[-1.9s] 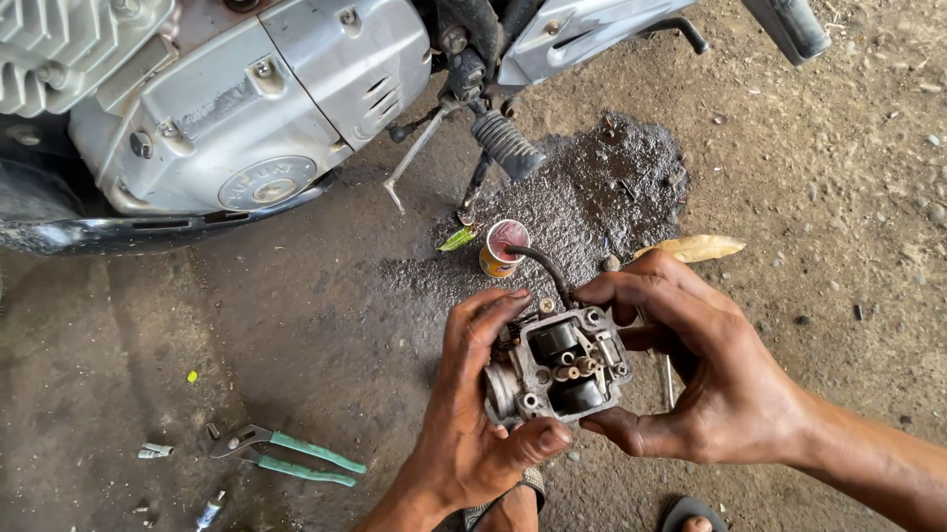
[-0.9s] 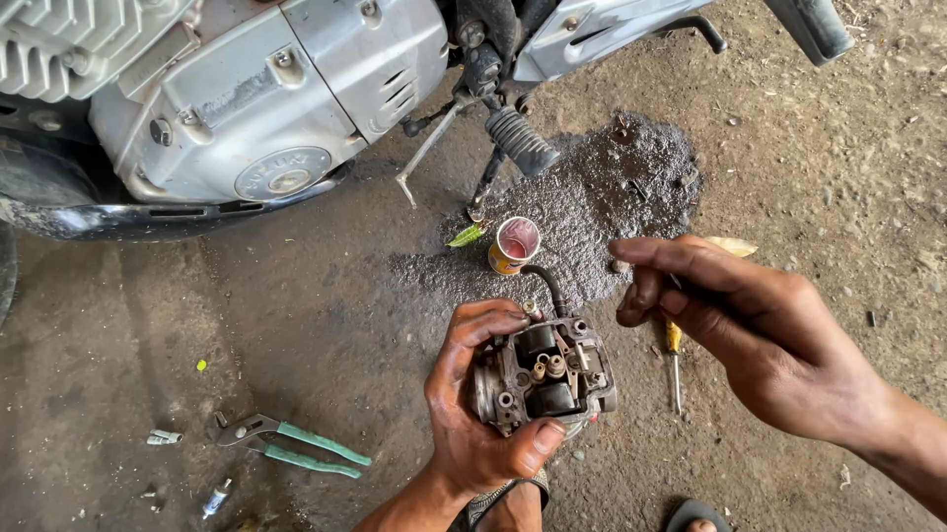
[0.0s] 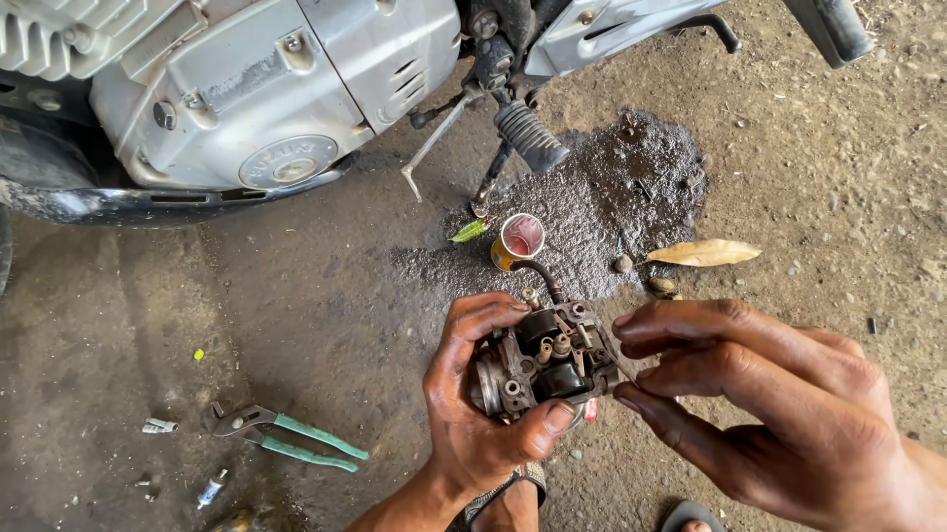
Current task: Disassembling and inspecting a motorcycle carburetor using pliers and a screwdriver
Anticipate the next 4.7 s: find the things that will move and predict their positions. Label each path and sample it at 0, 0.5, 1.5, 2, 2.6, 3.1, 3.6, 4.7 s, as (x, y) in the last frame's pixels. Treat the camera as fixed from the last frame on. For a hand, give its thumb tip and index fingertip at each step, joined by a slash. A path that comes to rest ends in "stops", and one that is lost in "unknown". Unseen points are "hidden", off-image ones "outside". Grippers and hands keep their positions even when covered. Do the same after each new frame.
metal carburetor with black floats and hose: (545, 364) (549, 372) (556, 376) (554, 376) (552, 385) (547, 398) (553, 404) (559, 413)
thin metal float pin: hidden (609, 372) (621, 371) (609, 374) (607, 388) (606, 404) (609, 406) (617, 408)
left hand: (554, 410)/(523, 319) (569, 419)/(528, 325) (582, 425)/(533, 329) (579, 430)/(532, 329) (576, 443)/(532, 337) (569, 457)/(525, 348) (572, 465)/(536, 353) (586, 477)/(538, 366)
right hand: (628, 404)/(647, 384) (625, 417)/(636, 398) (633, 408)/(652, 404) (624, 422)/(639, 412) (622, 437)/(631, 387) (622, 459)/(585, 363) (625, 434)/(599, 375) (643, 425)/(608, 376)

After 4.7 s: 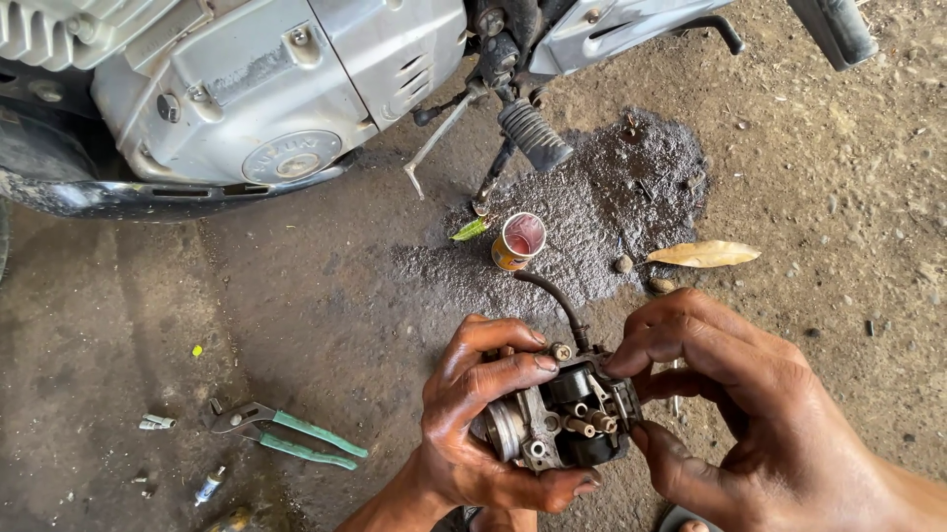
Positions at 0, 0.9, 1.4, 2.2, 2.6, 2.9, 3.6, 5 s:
metal carburetor with black floats and hose: (562, 414) (540, 412) (539, 411) (529, 420) (546, 427) (538, 434) (552, 431) (528, 378)
left hand: (589, 478)/(542, 367) (522, 470)/(524, 339) (519, 470)/(535, 352) (525, 475)/(517, 359) (565, 494)/(543, 375) (560, 518)/(535, 378) (575, 496)/(554, 381) (519, 416)/(538, 340)
right hand: (646, 427)/(612, 378) (621, 466)/(584, 413) (638, 452)/(593, 418) (639, 447)/(594, 413) (621, 426)/(568, 329) (616, 430)/(577, 356) (610, 450)/(581, 371) unknown

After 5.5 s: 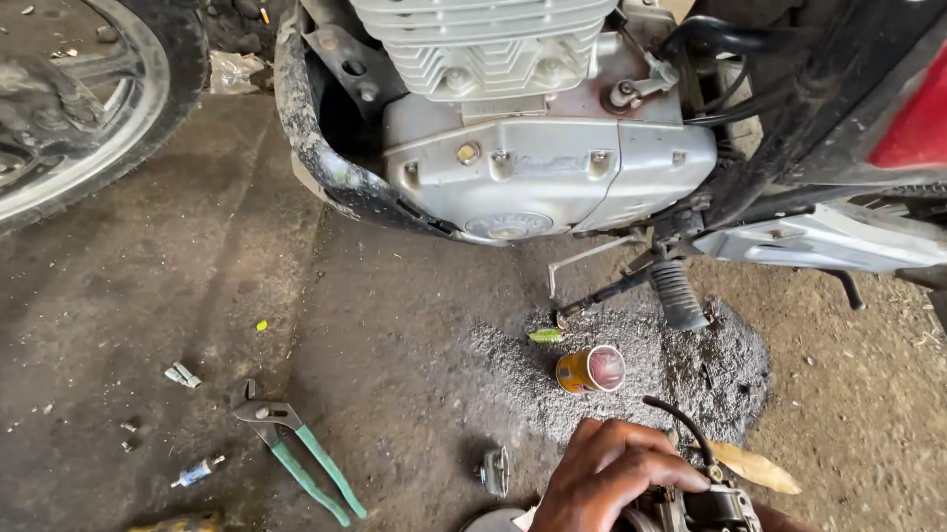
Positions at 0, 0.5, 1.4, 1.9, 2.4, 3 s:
metal carburetor with black floats and hose: (698, 511) (675, 487) (626, 479) (642, 506) (625, 483) outside
left hand: (695, 524)/(704, 482) (666, 504)/(670, 449) (652, 529)/(630, 431) outside/(650, 457) outside/(635, 434) outside

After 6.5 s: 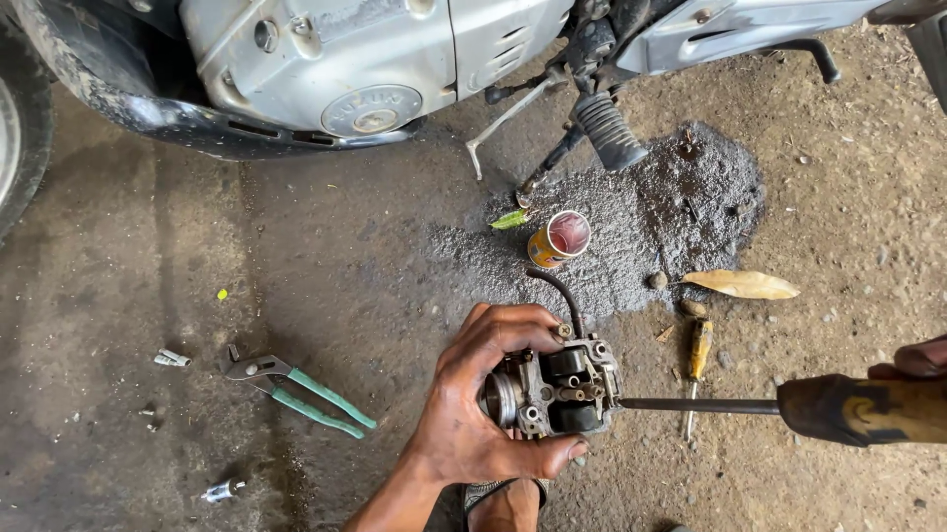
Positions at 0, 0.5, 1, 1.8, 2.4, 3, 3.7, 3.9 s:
metal carburetor with black floats and hose: (553, 390) (567, 400) (584, 413) (568, 390) (574, 397) (552, 384) stops
large screwdriver with worn yellow and black handle: hidden hidden (819, 408) (813, 348) (784, 317) (656, 305) (674, 297) (677, 298)
left hand: (580, 443)/(557, 347) (590, 451)/(579, 359) (600, 466)/(595, 375) (579, 440)/(571, 349) (583, 446)/(579, 361) (571, 434)/(551, 340) (572, 426)/(556, 343) (570, 435)/(562, 350)

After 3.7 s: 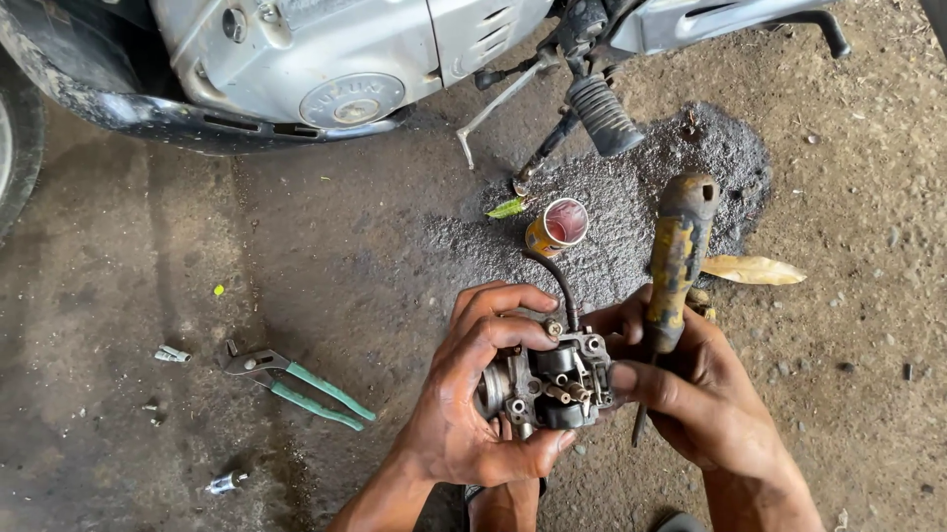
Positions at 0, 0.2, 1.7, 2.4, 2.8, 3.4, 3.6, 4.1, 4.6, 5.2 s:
metal carburetor with black floats and hose: (547, 383) (550, 390) (543, 408) (548, 398) (549, 400) (565, 407) (632, 427) hidden hidden hidden
large screwdriver with worn yellow and black handle: (667, 303) (667, 304) (654, 313) (654, 310) (656, 312) (693, 312) (816, 320) outside outside hidden
left hand: (565, 434)/(547, 347) (563, 443)/(554, 354) (553, 462)/(545, 361) (542, 447)/(543, 355) (547, 462)/(547, 355) (554, 470)/(580, 371) outside/(728, 489) unknown
right hand: (616, 381)/(615, 338) (605, 401)/(622, 351) (600, 406)/(617, 350) (603, 392)/(624, 347) (602, 394)/(624, 349) (633, 423)/(649, 350) (700, 442)/(728, 363) outside outside unknown

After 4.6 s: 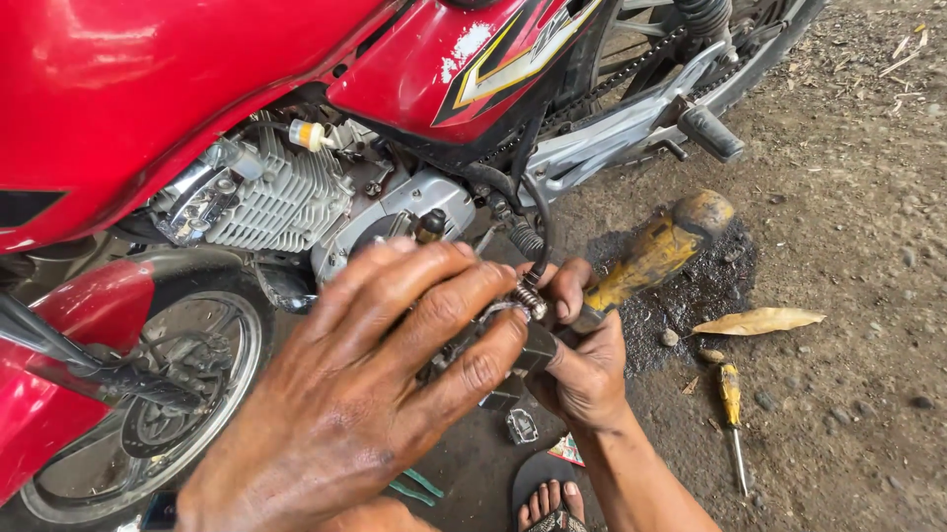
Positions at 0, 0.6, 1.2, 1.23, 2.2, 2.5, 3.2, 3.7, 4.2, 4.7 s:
metal carburetor with black floats and hose: (496, 318) (454, 305) (458, 277) (457, 276) (452, 273) (450, 274) (449, 274) (440, 374) (474, 455) (484, 466)
large screwdriver with worn yellow and black handle: (629, 278) (721, 348) (731, 393) (733, 396) (721, 397) (719, 398) (719, 364) (530, 329) (512, 407) (518, 426)
left hand: (473, 354)/(513, 323) (483, 332)/(404, 293) (503, 454)/(448, 289) (501, 459)/(439, 281) (493, 400)/(428, 269) (479, 379)/(425, 274) (489, 383)/(427, 259) (463, 434)/(426, 330) (477, 486)/(437, 417) (480, 483)/(475, 455)
right hand: (529, 337)/(571, 311) (537, 366)/(607, 350) (555, 364)/(622, 356) (552, 362)/(621, 358) (541, 366)/(614, 365) (538, 367)/(610, 369) (537, 362)/(611, 352) (477, 384)/(509, 375) (493, 456)/(504, 438) (505, 473)/(504, 453)

